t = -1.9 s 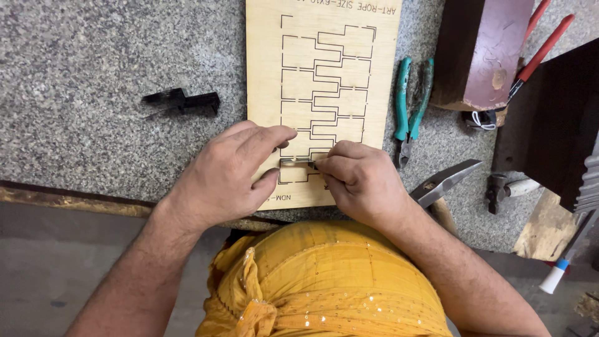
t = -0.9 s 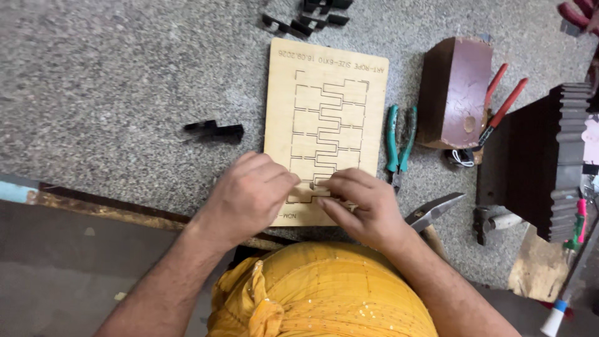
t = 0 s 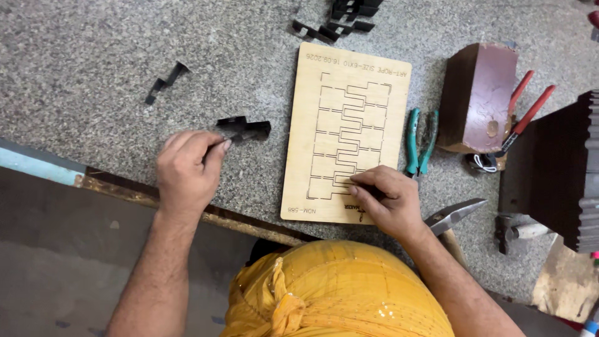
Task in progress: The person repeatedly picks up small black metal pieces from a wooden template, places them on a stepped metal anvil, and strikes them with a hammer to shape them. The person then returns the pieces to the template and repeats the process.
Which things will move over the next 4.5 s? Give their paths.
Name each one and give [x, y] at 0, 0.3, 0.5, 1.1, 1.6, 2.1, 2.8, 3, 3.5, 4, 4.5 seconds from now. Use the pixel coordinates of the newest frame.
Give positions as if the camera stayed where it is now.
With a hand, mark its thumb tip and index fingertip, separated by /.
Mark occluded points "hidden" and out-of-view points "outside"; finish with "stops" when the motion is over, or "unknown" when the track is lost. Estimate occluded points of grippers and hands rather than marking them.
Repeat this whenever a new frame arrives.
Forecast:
hammer with wooden handle: [447, 234] [447, 234] [447, 234] [447, 234] [447, 234] [447, 234] [446, 239] [464, 256] [557, 307] [528, 306] [547, 291]
bent black metal strip: [240, 137] [288, 183] [328, 188] [341, 181] [341, 183] [344, 180] [477, 181] [546, 189] outside outside outside
left hand: [226, 141]/[218, 138] [271, 174]/[267, 170] [308, 183]/[307, 177] [316, 174]/[316, 176] [317, 175]/[319, 178] [330, 177]/[334, 166] [483, 193]/[473, 172] [552, 199]/[546, 179] outside outside outside
right hand: [351, 189]/[355, 179] [364, 190]/[365, 180] [365, 191]/[366, 180] [359, 200]/[360, 180] [355, 199]/[355, 180] [356, 199]/[359, 185] [477, 280]/[499, 273] [511, 313]/[518, 304] outside outside outside

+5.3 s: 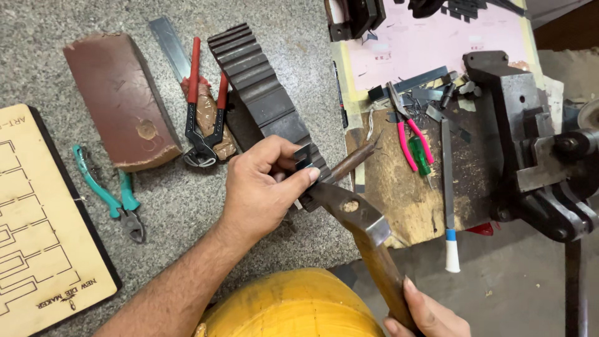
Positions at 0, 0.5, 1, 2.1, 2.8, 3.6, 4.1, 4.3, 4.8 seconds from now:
hammer with wooden handle: [372, 248] [379, 252] [267, 239] [260, 239] stops
bent black metal strip: [306, 171] [303, 174] [92, 225] hidden hidden outside [5, 287] stops
left hand: [313, 171]/[306, 160] [308, 172]/[299, 152] [83, 225]/[76, 212] unknown
right hand: [417, 302]/[414, 285] [394, 319]/[414, 295] [333, 289]/[313, 266] outside outside [67, 290]/[60, 271] [29, 282]/[28, 271] [28, 280]/[33, 272] [31, 276]/[39, 268]

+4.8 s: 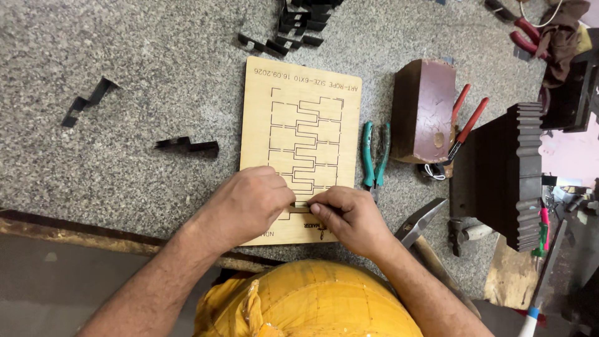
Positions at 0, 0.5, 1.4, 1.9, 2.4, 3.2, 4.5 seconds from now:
hammer with wooden handle: [423, 247] [423, 247] [423, 247] [423, 247] [423, 247] [412, 241] [523, 290]
bent black metal strip: [300, 208] [299, 205] [301, 202] [305, 199] [329, 215] [415, 241] [511, 225]
left hand: [284, 205]/[281, 206] [276, 199]/[281, 200] [280, 201]/[284, 194] [285, 200]/[290, 190] [322, 238]/[325, 203] [413, 262]/[413, 237] [514, 241]/[508, 218]
right hand: [313, 208]/[313, 204] [313, 208]/[311, 204] [315, 207]/[313, 202] [317, 205]/[313, 201] [356, 214]/[354, 199] [445, 288]/[462, 275] outside/[569, 334]

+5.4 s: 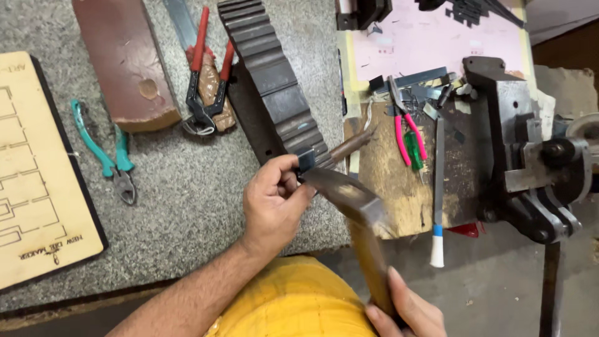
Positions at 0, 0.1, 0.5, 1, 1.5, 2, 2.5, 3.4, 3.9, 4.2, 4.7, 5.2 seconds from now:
hammer with wooden handle: [365, 239] [365, 238] [367, 232] [386, 246] [369, 232] [365, 249] [236, 223] [196, 224] stops
bent black metal strip: [306, 167] [306, 173] [305, 172] [308, 172] [308, 174] [277, 186] [73, 277] outside outside outside outside outside
left hand: [312, 188]/[304, 167] [314, 189]/[306, 169] [315, 189]/[305, 169] [313, 189]/[304, 170] [316, 187]/[307, 169] [281, 210]/[274, 182] [39, 290]/[49, 268] outside outside outside outside outside
right hand: [380, 311]/[398, 282] [381, 311]/[397, 279] [382, 310]/[398, 277] [388, 308]/[407, 274] [378, 305]/[396, 271] [372, 321]/[397, 289] [271, 282]/[264, 255] [43, 258]/[32, 226] [48, 249]/[25, 224] [38, 249]/[18, 223] [15, 241]/[3, 232] [18, 242]/[7, 234]

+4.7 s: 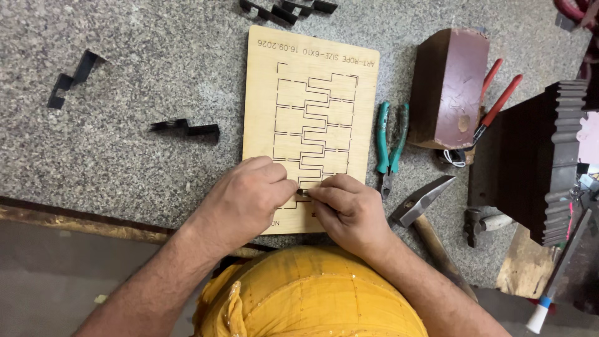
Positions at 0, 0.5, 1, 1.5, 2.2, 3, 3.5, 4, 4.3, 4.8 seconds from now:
hammer with wooden handle: [425, 229] [425, 229] [425, 229] [409, 224] [524, 273] [541, 291] [518, 313] [519, 322] [519, 320] [520, 291]
bent black metal strip: [302, 193] [300, 191] [354, 219] [400, 227] [522, 232] [537, 227] [541, 229] [545, 229] [545, 230] [538, 226]
left hand: [282, 189]/[290, 190] [282, 191]/[291, 177] [361, 237]/[357, 218] [404, 236]/[398, 217] [520, 246]/[519, 226] [542, 242]/[539, 213] [543, 241]/[544, 215] [548, 241]/[549, 219] [545, 242]/[550, 219] [541, 240]/[541, 217]
right hand: [315, 200]/[312, 191] [318, 202]/[315, 193] [357, 237]/[357, 232] [442, 280]/[459, 269] outside/[526, 311] outside/[575, 330] outside outside outside outside/[542, 335]

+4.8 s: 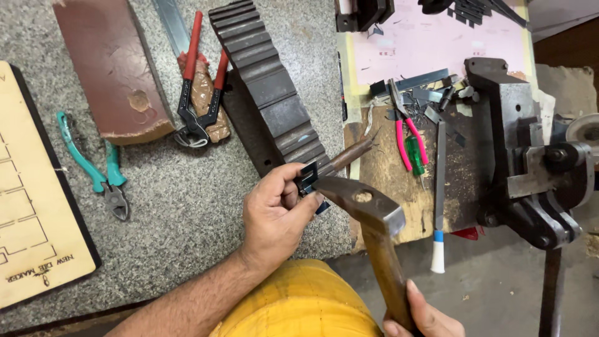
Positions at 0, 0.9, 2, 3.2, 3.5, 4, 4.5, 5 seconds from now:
hammer with wooden handle: [380, 248] [269, 245] [192, 240] stops
bent black metal strip: [310, 183] [112, 224] outside outside outside outside outside outside
left hand: [318, 196]/[309, 171] [123, 236]/[102, 211] outside outside outside outside outside outside
right hand: [402, 318]/[408, 291] [333, 298]/[321, 271] outside outside outside outside outside outside

